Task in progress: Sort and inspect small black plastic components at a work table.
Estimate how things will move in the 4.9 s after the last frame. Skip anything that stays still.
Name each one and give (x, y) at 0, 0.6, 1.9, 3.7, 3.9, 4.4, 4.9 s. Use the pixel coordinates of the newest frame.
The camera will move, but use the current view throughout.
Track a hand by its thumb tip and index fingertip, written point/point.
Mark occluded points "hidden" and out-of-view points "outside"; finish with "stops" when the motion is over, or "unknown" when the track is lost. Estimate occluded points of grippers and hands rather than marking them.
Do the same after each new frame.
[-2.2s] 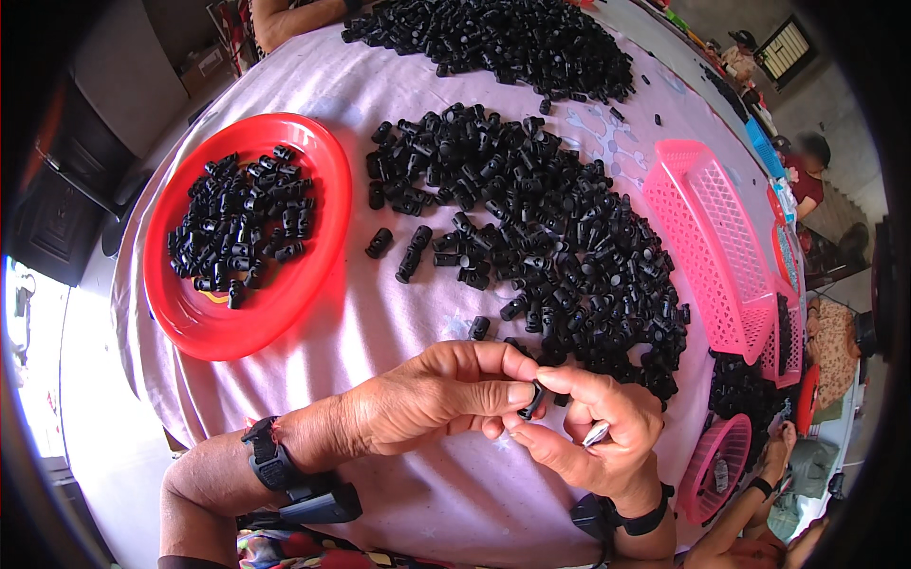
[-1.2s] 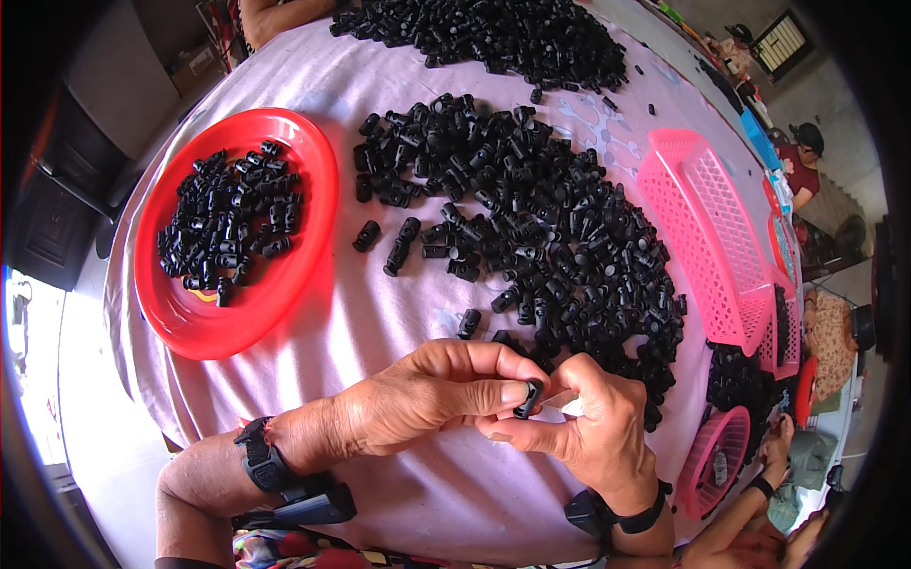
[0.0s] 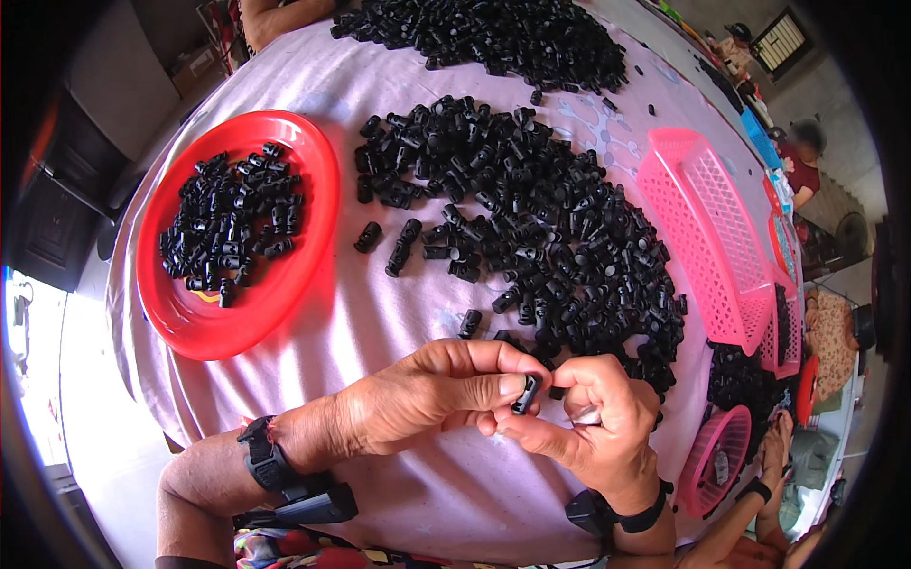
small metal trimming blade: (585, 417) (604, 411) (611, 381) (594, 427) (589, 435) (558, 463) (566, 404)
small black plastic component: (525, 394) (525, 405) (497, 395) hidden hidden hidden hidden
small black plastic component: (557, 390) (557, 390) (557, 390) (528, 381) (528, 379) (526, 378) (532, 397)
left hand: (522, 381)/(545, 377) (524, 391)/(544, 390) (493, 383)/(505, 369) (515, 371)/(537, 367) (516, 370)/(538, 366) (519, 371)/(538, 369) (528, 383)/(549, 382)
right hand: (506, 427)/(562, 388) (538, 402)/(543, 378) (567, 365)/(572, 359) (528, 407)/(550, 372) (531, 402)/(548, 372) (547, 406)/(541, 380) (502, 433)/(564, 406)

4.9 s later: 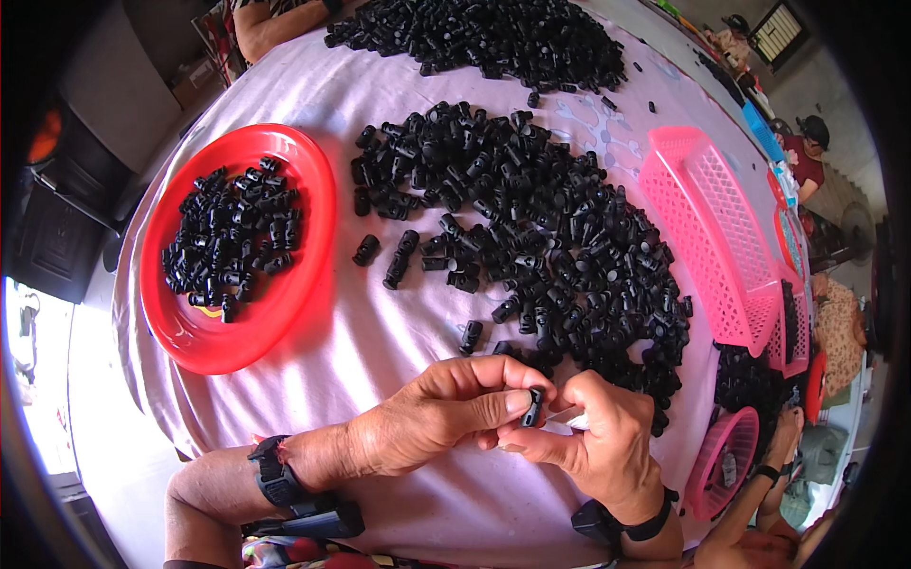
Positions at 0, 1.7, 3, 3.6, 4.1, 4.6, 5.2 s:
small metal trimming blade: (567, 414) (562, 414) (561, 416) (561, 414) (560, 416) (560, 416) (577, 441)
right hand: (503, 443)/(566, 415) (499, 442)/(577, 422) (498, 445)/(573, 423) (495, 447)/(574, 422) (496, 447)/(573, 423) (495, 445)/(571, 423) (522, 421)/(553, 404)

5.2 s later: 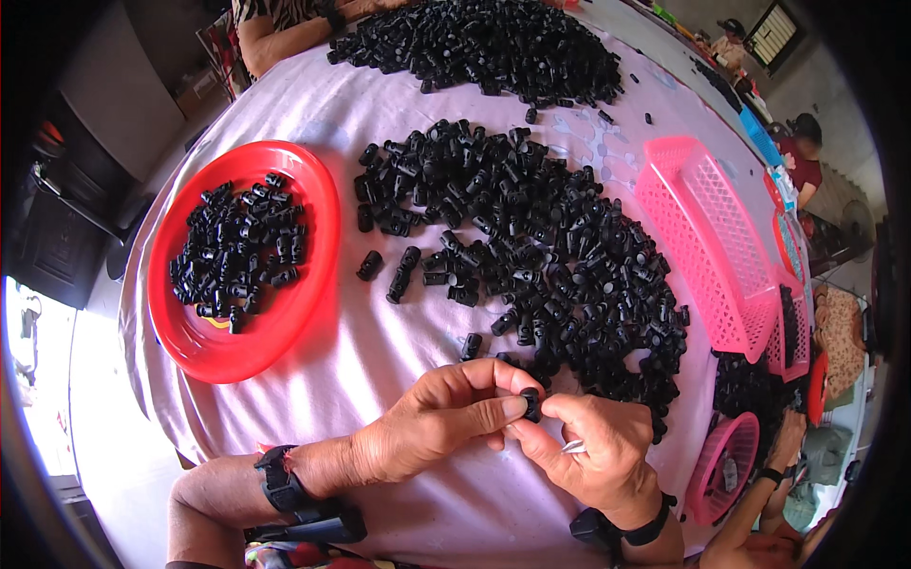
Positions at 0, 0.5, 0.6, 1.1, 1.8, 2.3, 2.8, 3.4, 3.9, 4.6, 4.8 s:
small metal trimming blade: (574, 447) (579, 444) (585, 443) (593, 436) (606, 428) (597, 432) (561, 428) stops
small black plastic component: (531, 405) (525, 409) (526, 410) (528, 414) (530, 423) stops
left hand: (521, 403)/(537, 394) (514, 406)/(520, 396) (513, 405)/(521, 396) (510, 409)/(531, 401) (515, 418)/(540, 408) (514, 419)/(537, 408) (518, 422)/(540, 409) (515, 427)/(538, 412) (513, 428)/(537, 412) (519, 427)/(541, 413) (520, 423)/(539, 409)
right hand: (520, 428)/(550, 411) (530, 426)/(539, 405) (532, 426)/(539, 403) (531, 432)/(541, 390) (549, 417)/(539, 394) (523, 448)/(564, 416) (499, 463)/(564, 423) (496, 461)/(573, 428) (497, 456)/(570, 436) (498, 459)/(569, 434) (491, 462)/(572, 431)

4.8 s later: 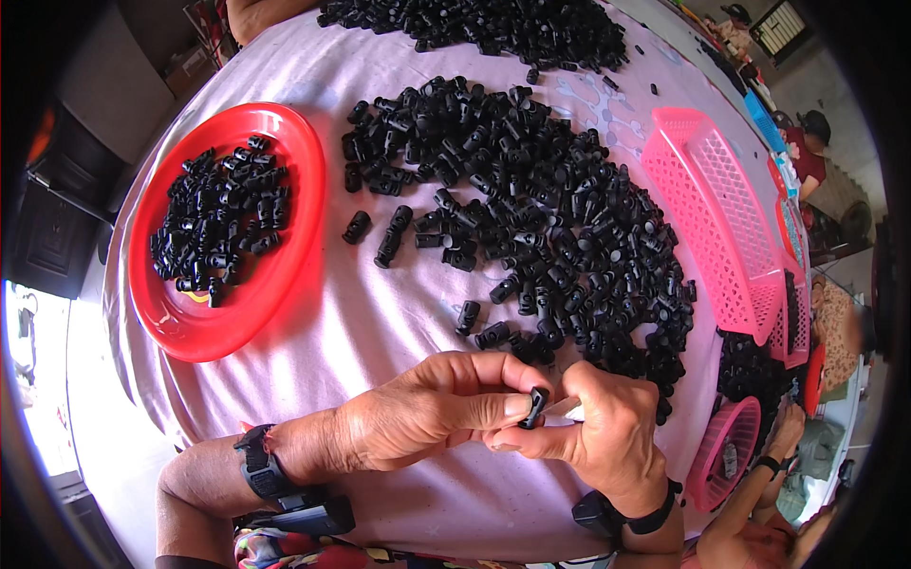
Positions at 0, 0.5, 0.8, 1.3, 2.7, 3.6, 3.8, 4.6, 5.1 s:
small metal trimming blade: (564, 408) (563, 409) (563, 410) (562, 409) (561, 409) (560, 412) (551, 425) (561, 413) (563, 411)

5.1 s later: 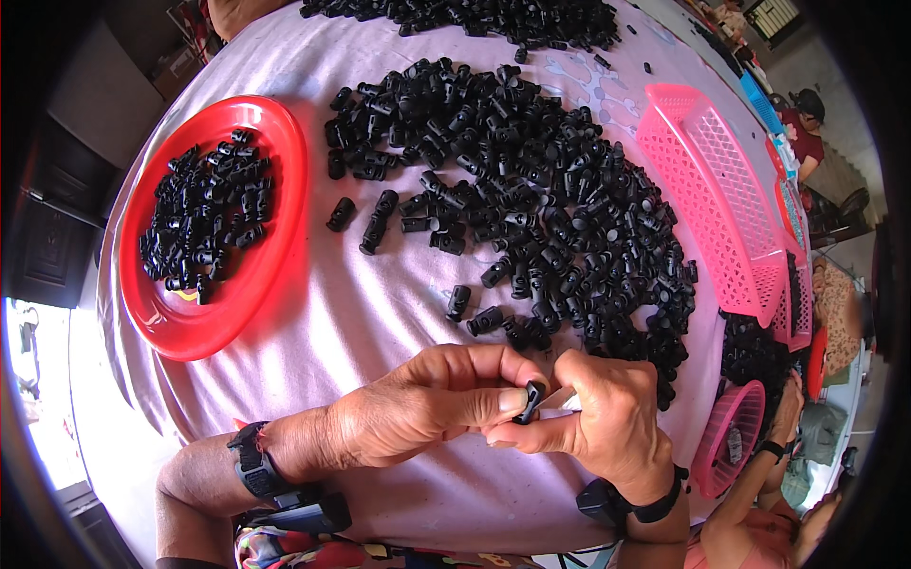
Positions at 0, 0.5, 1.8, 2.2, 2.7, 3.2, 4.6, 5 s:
small metal trimming blade: (561, 398) (553, 407) (613, 409) (598, 436) (596, 426) (570, 392) (564, 392) (561, 393)
small black plastic component: (530, 401) (529, 399) (531, 371) (529, 377) (528, 380) (530, 387) stops
left hand: (519, 399)/(543, 386) (519, 397)/(543, 385) (514, 375)/(542, 356) (517, 373)/(545, 360) (519, 372)/(546, 366) (520, 376)/(552, 362) stops
right hand: (487, 441)/(582, 403) (485, 436)/(575, 407) (547, 391)/(559, 366) (528, 402)/(539, 365) (506, 414)/(565, 400) (494, 425)/(565, 383) stops

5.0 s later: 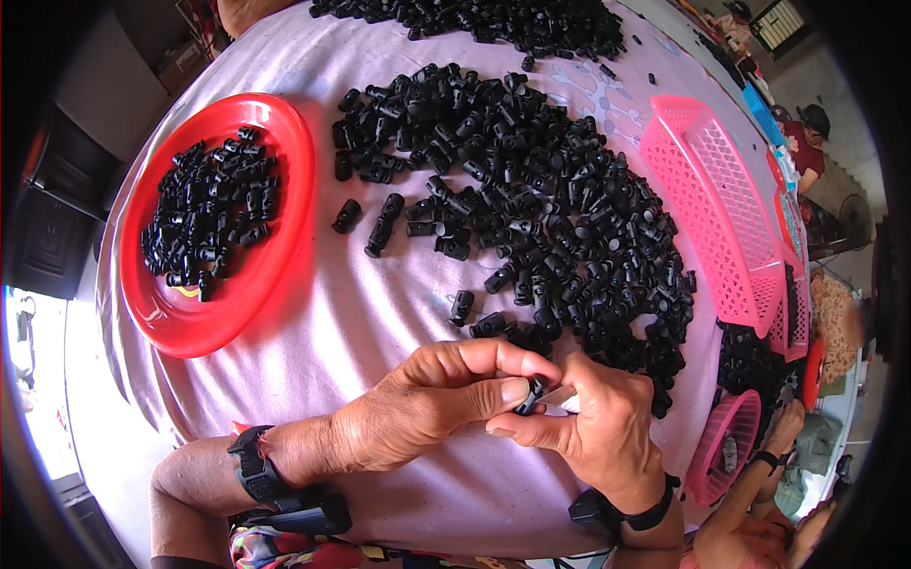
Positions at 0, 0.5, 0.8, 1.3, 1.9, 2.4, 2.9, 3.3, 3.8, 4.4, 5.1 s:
small metal trimming blade: (561, 398) (563, 397) (559, 399) (560, 399) (562, 396) (560, 398) (588, 421) (580, 429) (587, 436) (599, 431) (571, 400)
right hand: (490, 430)/(563, 391) (491, 431)/(568, 395) (489, 430)/(566, 396) (488, 428)/(567, 394) (491, 428)/(571, 396) (490, 425)/(564, 392) (506, 425)/(555, 365) (519, 407)/(543, 358) (516, 417)/(551, 366) (527, 409)/(556, 360) (494, 430)/(566, 388)

